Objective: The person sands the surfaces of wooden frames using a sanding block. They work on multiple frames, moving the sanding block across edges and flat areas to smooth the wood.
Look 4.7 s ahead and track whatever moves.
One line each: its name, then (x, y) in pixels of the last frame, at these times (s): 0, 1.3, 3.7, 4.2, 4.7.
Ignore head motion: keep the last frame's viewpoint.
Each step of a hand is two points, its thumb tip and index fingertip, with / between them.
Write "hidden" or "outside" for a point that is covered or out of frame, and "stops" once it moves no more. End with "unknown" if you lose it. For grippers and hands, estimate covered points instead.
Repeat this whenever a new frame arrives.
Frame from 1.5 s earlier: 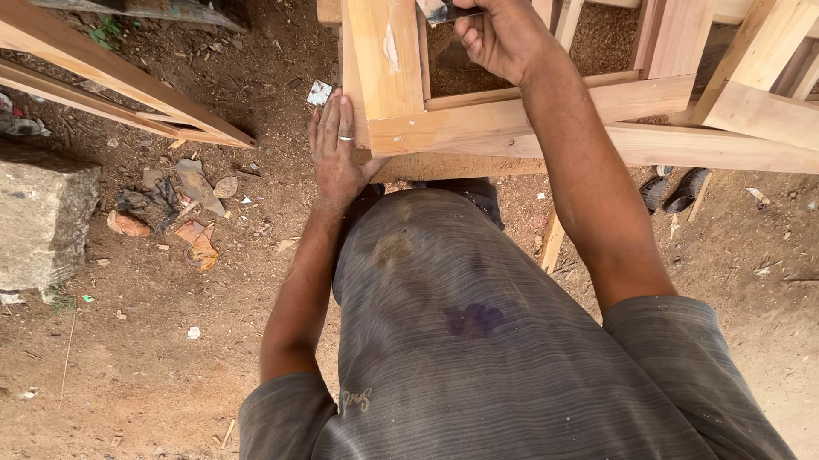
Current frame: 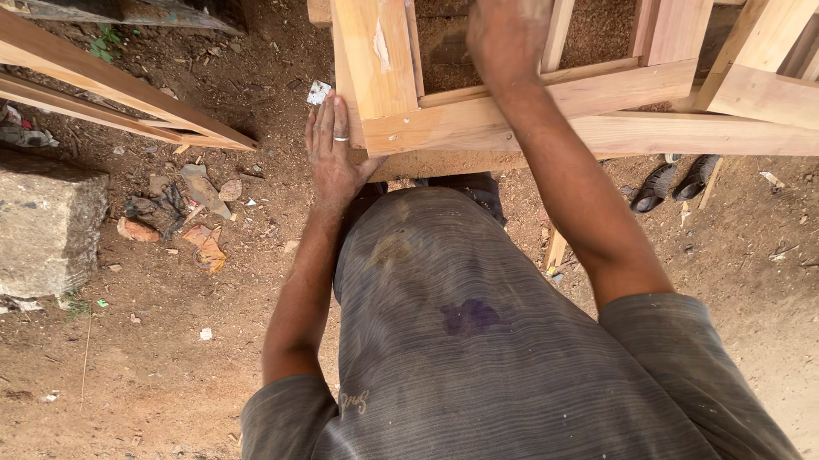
small dark flat sanding block: hidden (432, 15) (426, 8) (435, 33) hidden
right hand: outside/(483, 4) (431, 14)/outside (462, 10)/outside (442, 28)/(435, 21) unknown

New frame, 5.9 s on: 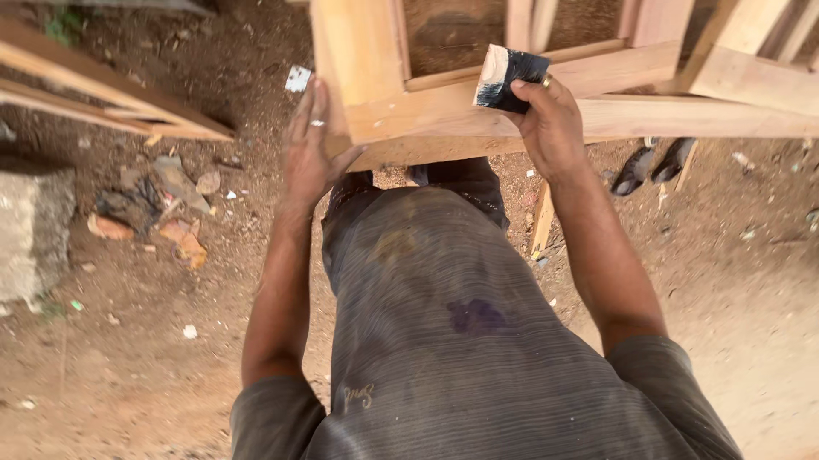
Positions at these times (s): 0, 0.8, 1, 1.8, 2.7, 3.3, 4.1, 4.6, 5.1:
small dark flat sanding block: (511, 79) (667, 40) (670, 0) (634, 0) (369, 104) (365, 108) (362, 102) (364, 115) (359, 110)
left hand: (369, 152)/(314, 82) (362, 158)/(296, 133) (358, 166)/(301, 155) (316, 128)/(271, 128) (280, 152)/(270, 140) (289, 144)/(284, 140) (289, 145)/(281, 142) stops
right hand: (523, 85)/(516, 76) (674, 57)/(676, 35) (682, 17)/outside outside (389, 121)/(363, 121) (380, 106)/(361, 130) (368, 98)/(359, 116) (370, 114)/(363, 124) (365, 116)/(365, 119)

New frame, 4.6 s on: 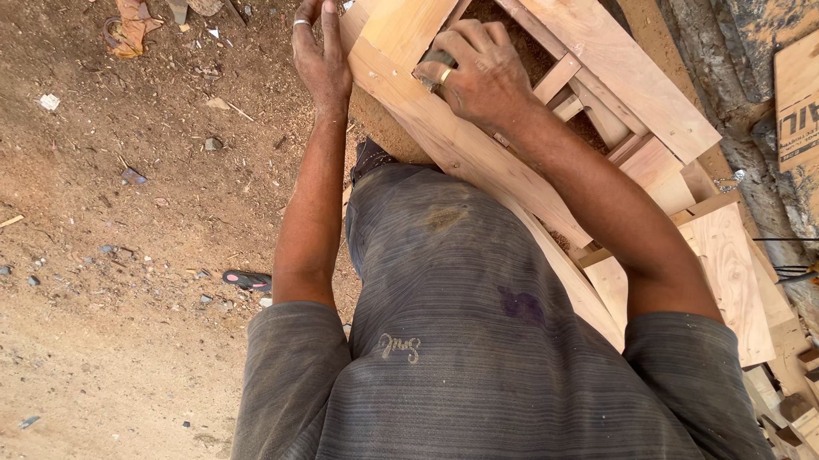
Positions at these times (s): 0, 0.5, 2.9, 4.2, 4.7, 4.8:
small dark flat sanding block: (438, 65) (441, 56) hidden (435, 67) (465, 27) (466, 26)
left hand: (327, 13)/(314, 3) (326, 12)/outside (322, 10)/outside outside stops

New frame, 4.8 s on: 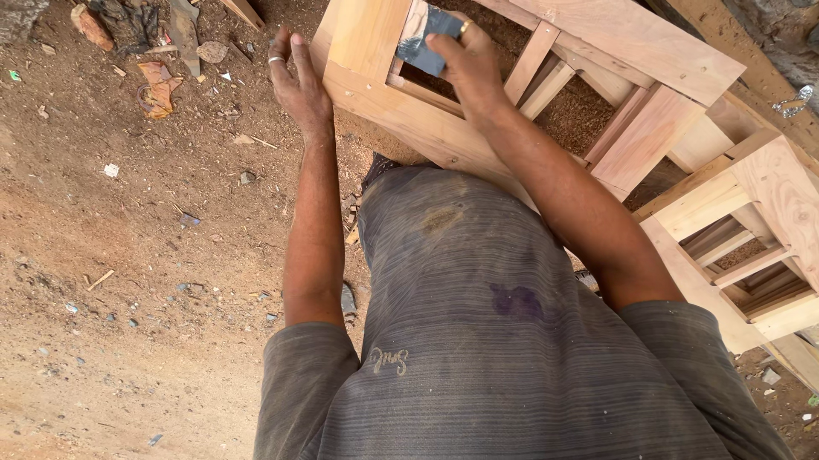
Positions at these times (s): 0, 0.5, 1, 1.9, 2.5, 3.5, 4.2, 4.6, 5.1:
small dark flat sanding block: (429, 37) (406, 73) (396, 96) (403, 75) (414, 72) (372, 93) (412, 56) (431, 78) (399, 82)
left hand: (296, 43)/(282, 33) (293, 46)/(279, 34) (298, 49)/(284, 36) (296, 51)/(283, 37) (296, 48)/(283, 36) (318, 47)/(302, 45) (304, 44)/(294, 38) stops
right hand: (431, 40)/(428, 24) (418, 79)/(425, 76) (404, 106)/(397, 91) (409, 78)/(425, 82) (416, 73)/(427, 78) (377, 88)/(373, 90) (425, 61)/(412, 60) (438, 70)/(425, 74) (406, 83)/(395, 81)

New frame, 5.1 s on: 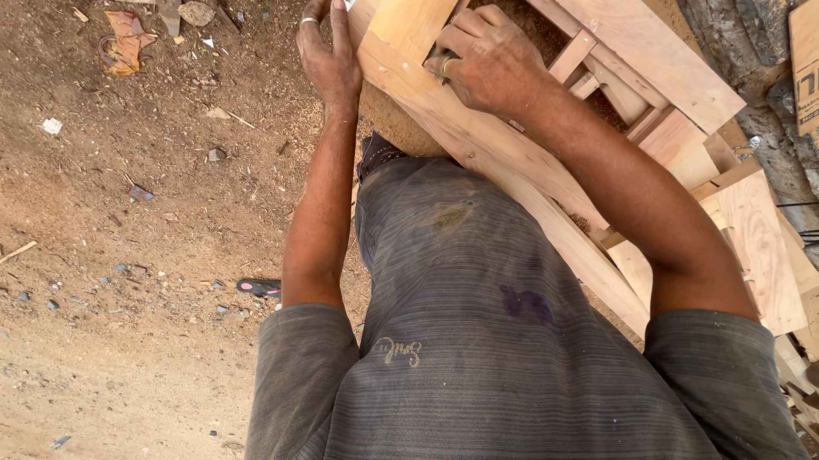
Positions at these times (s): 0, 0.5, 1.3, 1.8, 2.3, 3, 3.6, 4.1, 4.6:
small dark flat sanding block: (443, 64) (446, 57) (540, 59) (595, 60) (587, 56) (602, 65) (582, 51) (587, 37) outside
left hand: (335, 11)/(323, 4) (335, 7)/outside (334, 4)/outside outside stops
right hand: (451, 65)/(438, 63) (454, 61)/(449, 64) (473, 101)/(469, 107) (593, 81)/(600, 42) (576, 76)/(587, 35) (595, 94)/(612, 49) (572, 67)/(588, 25) (598, 42)/(592, 30) (581, 2)/outside

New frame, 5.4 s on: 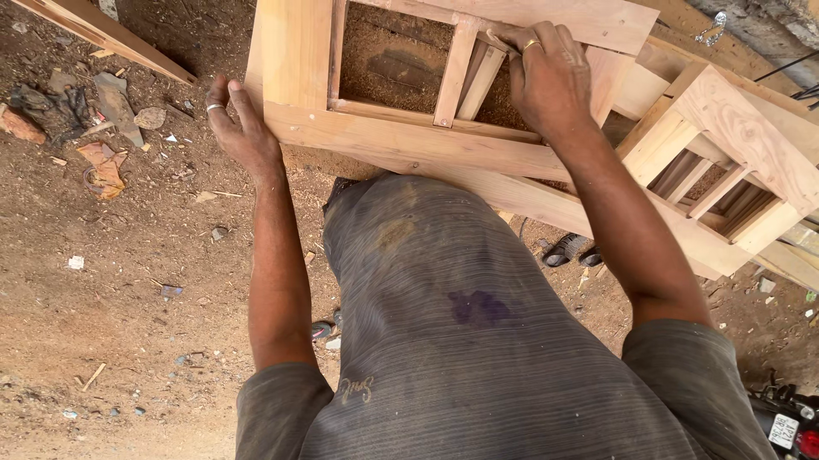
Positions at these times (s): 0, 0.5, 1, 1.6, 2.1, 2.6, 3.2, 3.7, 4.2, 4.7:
small dark flat sanding block: (503, 43) (493, 33) (475, 25) hidden hidden hidden (484, 85) (457, 106) (444, 109) (459, 103)
right hand: (521, 58)/(514, 36) (514, 56)/(503, 33) (498, 45)/(486, 23) (444, 43)/(463, 30) (438, 25)/(435, 12) (420, 26)/(417, 15) (512, 93)/(484, 90) (469, 106)/(448, 99) (450, 129)/(429, 90) (466, 118)/(456, 84)

